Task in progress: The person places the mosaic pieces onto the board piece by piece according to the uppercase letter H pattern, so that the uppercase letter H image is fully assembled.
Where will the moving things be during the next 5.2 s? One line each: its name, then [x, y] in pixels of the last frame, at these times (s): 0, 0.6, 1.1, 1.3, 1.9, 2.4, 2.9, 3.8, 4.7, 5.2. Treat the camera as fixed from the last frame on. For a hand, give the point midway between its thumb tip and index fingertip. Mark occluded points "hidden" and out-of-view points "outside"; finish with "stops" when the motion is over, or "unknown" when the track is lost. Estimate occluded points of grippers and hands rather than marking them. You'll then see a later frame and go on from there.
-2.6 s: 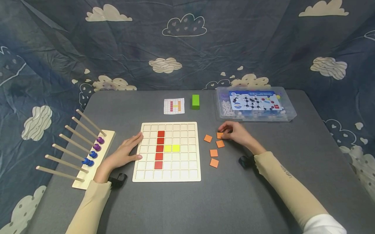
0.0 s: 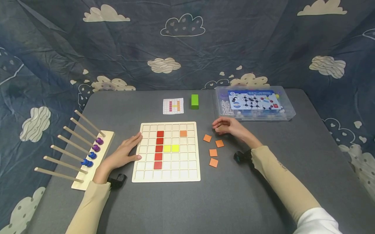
orange square tile: [207, 138] [207, 138] [207, 138] [208, 138] [196, 138] [184, 140] stops
orange square tile: [220, 144] [220, 144] [220, 144] [220, 144] [220, 144] [220, 144] [220, 144] [220, 144] [219, 142] [194, 144]
right hand: [219, 127] [219, 132] [212, 136] [213, 137] [201, 135] [190, 138] [197, 135] [230, 135] [224, 140] [200, 141]

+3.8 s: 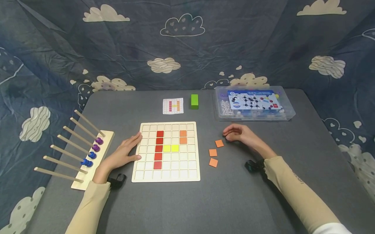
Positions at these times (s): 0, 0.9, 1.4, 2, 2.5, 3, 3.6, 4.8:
orange square tile: [219, 144] [219, 142] [194, 144] [183, 148] stops
orange square tile: [213, 153] [213, 153] [213, 153] [213, 153] [213, 153] [213, 153] [213, 153] [193, 151]
right hand: [229, 135] [224, 140] [200, 141] [189, 144] [205, 138] [221, 138] [220, 147] [199, 148]

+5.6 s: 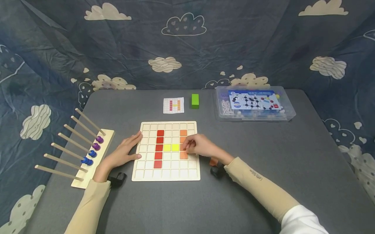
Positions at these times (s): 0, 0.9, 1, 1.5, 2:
right hand: [191, 149] [219, 149] [219, 151] [218, 159] unknown

